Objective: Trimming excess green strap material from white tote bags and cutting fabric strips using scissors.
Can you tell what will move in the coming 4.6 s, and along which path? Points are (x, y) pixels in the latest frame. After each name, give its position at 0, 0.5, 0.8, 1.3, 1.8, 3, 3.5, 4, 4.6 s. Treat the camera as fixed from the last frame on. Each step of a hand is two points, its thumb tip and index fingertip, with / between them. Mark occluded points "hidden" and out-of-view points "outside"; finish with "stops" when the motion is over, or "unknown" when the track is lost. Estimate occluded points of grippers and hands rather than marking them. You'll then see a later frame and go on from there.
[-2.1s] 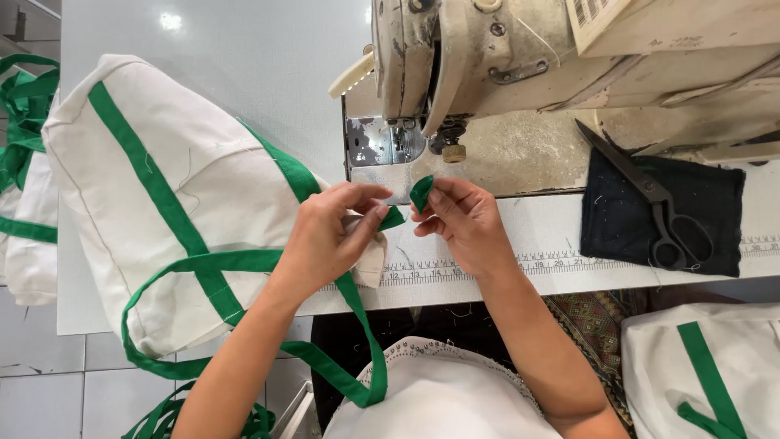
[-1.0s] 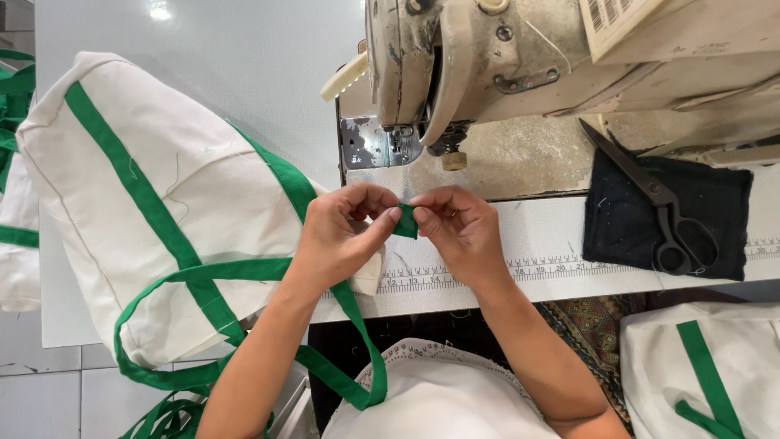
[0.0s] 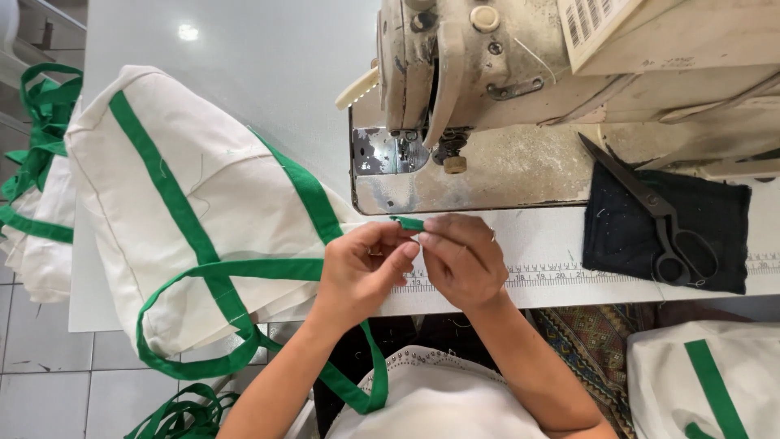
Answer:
small green fabric piece: (409, 223) (396, 212) (345, 159) (348, 149) (355, 149) (359, 154) (360, 153) (363, 153) (367, 162)
black metal scissors: (658, 206) (658, 206) (622, 171) (608, 167) (426, 190) (423, 189) (427, 190) (426, 190) (419, 189)
left hand: (414, 249)/(412, 239) (393, 227)/(401, 228) (345, 176)/(344, 173) (351, 159)/(324, 154) (353, 161)/(352, 135) (359, 166)/(361, 141) (361, 167)/(362, 142) (365, 168)/(364, 144) (376, 170)/(372, 152)
right hand: (422, 229)/(417, 237) (438, 245)/(439, 234) (590, 198)/(617, 160) (612, 176)/(609, 159) (388, 183)/(405, 172) (385, 180)/(404, 168) (394, 181)/(408, 174) (397, 179)/(408, 174) (389, 176)/(405, 168)

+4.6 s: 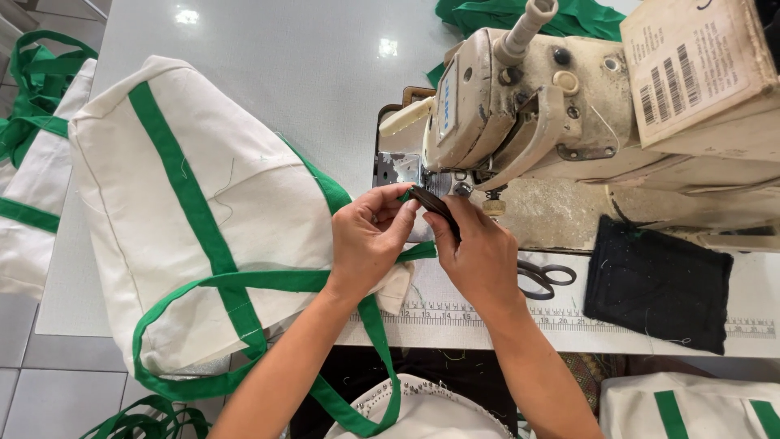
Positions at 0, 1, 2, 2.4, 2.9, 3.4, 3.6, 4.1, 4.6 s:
small green fabric piece: (406, 195) (413, 202) (440, 220) (444, 232) (443, 242) (437, 243) (438, 243) (441, 243) (450, 253)
black metal scissors: (463, 233) (538, 275) (672, 275) stops
left hand: (415, 205)/(412, 186) (415, 211)/(421, 196) (442, 228)/(453, 218) (446, 232)/(457, 223) (447, 238)/(460, 236) (452, 244)/(457, 239) (451, 244)/(456, 237) (451, 244)/(456, 238) (460, 254)/(460, 255)
right hand: (426, 212)/(441, 207) (477, 268)/(484, 256) (455, 238)/(458, 225) (463, 239)/(461, 243) (466, 244)/(464, 246) (465, 246)/(464, 250) (457, 254)/(464, 243) (467, 247)/(465, 249) (481, 248)/(475, 256)

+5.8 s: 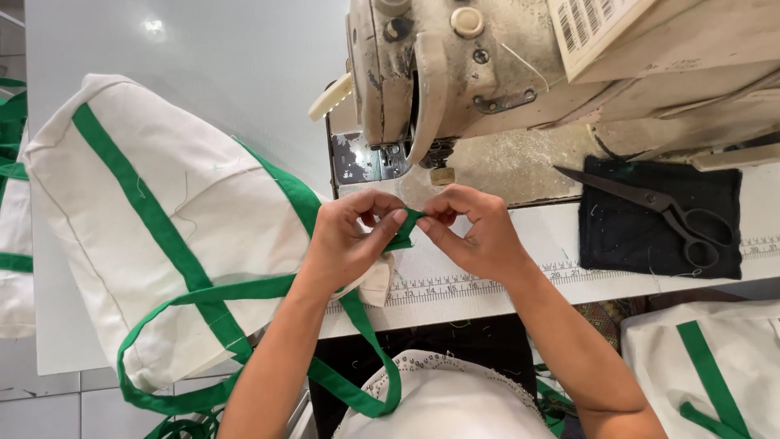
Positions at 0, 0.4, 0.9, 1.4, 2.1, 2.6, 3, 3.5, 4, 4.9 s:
small green fabric piece: (408, 221) (410, 222) (428, 239) (414, 236) (410, 250) (407, 245) (400, 244) (396, 247) (397, 248) (404, 228)
left hand: (404, 212)/(405, 212) (405, 209)/(409, 208) (393, 246)/(397, 230) (386, 260)/(385, 256) (394, 258)/(393, 250) (394, 252)/(393, 248) (394, 251)/(394, 248) (397, 259)/(391, 252) (388, 242)/(394, 249) (398, 222)/(392, 224)
right hand: (419, 221)/(423, 215) (424, 218)/(425, 214) (441, 237)/(444, 241) (433, 238)/(434, 241) (426, 253)/(426, 251) (419, 251)/(425, 249) (406, 254)/(404, 256) (405, 257)/(399, 262) (407, 258)/(410, 250) (415, 238)/(409, 235)

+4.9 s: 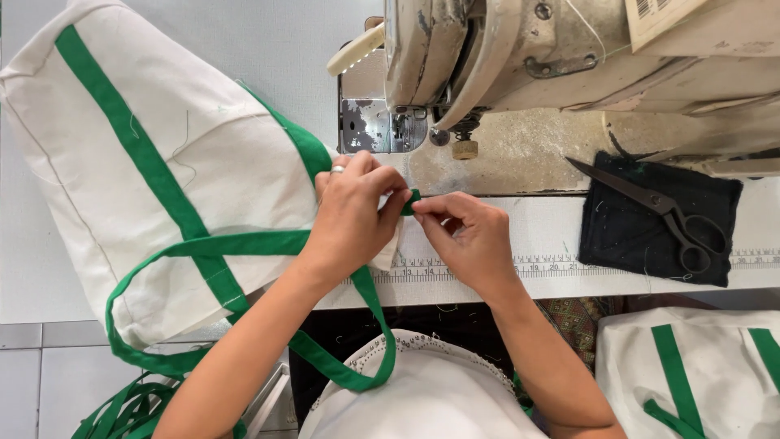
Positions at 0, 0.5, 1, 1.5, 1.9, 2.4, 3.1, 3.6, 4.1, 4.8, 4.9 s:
white tote bag with green straps: (174, 177) (176, 162) (182, 155) (191, 130) (184, 122) (190, 109) (189, 107) (189, 109) (189, 109) (188, 103) (187, 101)
small green fabric piece: (411, 201) (415, 186) (408, 187) (402, 179) (407, 179) (404, 177) (405, 177) (405, 178) (404, 177) (418, 169) (416, 166)
left hand: (404, 194)/(398, 196) (409, 179)/(400, 186) (396, 180)/(392, 187) (382, 211)/(403, 181) (385, 209)/(403, 182) (385, 202)/(400, 181) (380, 188)/(398, 169) (380, 187)/(398, 173) (379, 189)/(399, 171) (381, 157)/(396, 144) (380, 154)/(395, 143)
right hand: (421, 213)/(416, 209) (430, 204)/(418, 201) (439, 211)/(417, 205) (431, 208)/(409, 197) (438, 211)/(411, 199) (415, 182)/(406, 166) (418, 182)/(412, 177) (418, 181)/(415, 181) (417, 180)/(409, 172) (454, 181)/(438, 168) (458, 181)/(442, 168)

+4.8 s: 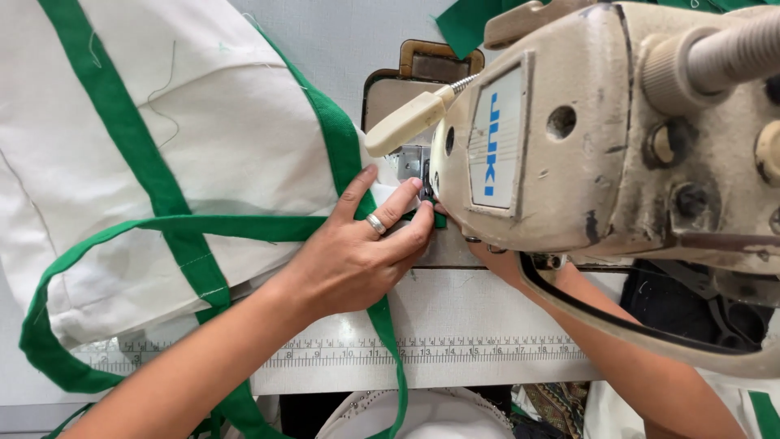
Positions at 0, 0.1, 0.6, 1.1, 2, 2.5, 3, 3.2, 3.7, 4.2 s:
white tote bag with green straps: (165, 146) (162, 144) (164, 131) (164, 125) (158, 121) (156, 119) (164, 124) stops
small green fabric piece: (439, 219) (437, 215) (432, 207) (430, 195) hidden hidden (430, 193) stops
left hand: (412, 244)/(430, 221) (411, 238)/(428, 219) (405, 228)/(424, 207) (404, 225)/(425, 201) (405, 230)/(421, 204) (407, 230)/(425, 202) (412, 231)/(430, 208) (412, 233)/(428, 210) (413, 231)/(424, 212) (417, 230)/(426, 208)
right hand: (470, 216)/(455, 203) (473, 217)/(458, 203) (478, 217)/(468, 202) (480, 224)/(474, 208) (478, 223)/(480, 204) (455, 216)/(462, 185) (442, 216)/(453, 182) (466, 217)/(448, 185) (454, 206)/(434, 183) (442, 214)/(453, 156)

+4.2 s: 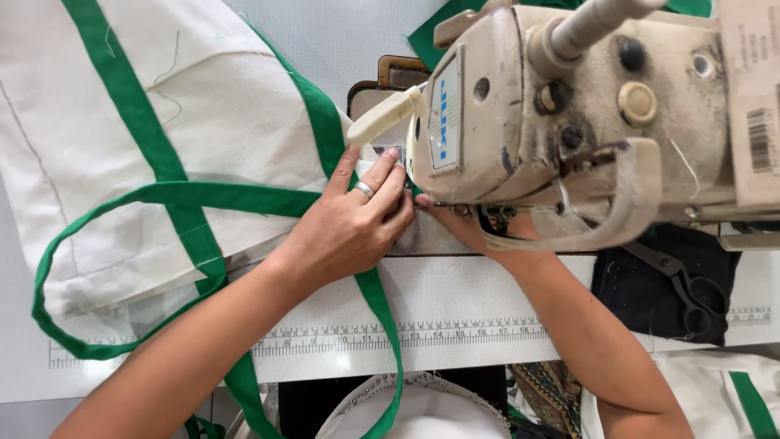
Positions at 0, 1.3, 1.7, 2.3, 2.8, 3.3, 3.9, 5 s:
right hand: (425, 209)/(432, 156) (444, 202)/(458, 178) (442, 230)/(445, 209) (732, 241)/(729, 230) (724, 243)/(721, 232) (447, 219)/(440, 208) (421, 224)/(426, 211) (409, 234)/(424, 196)

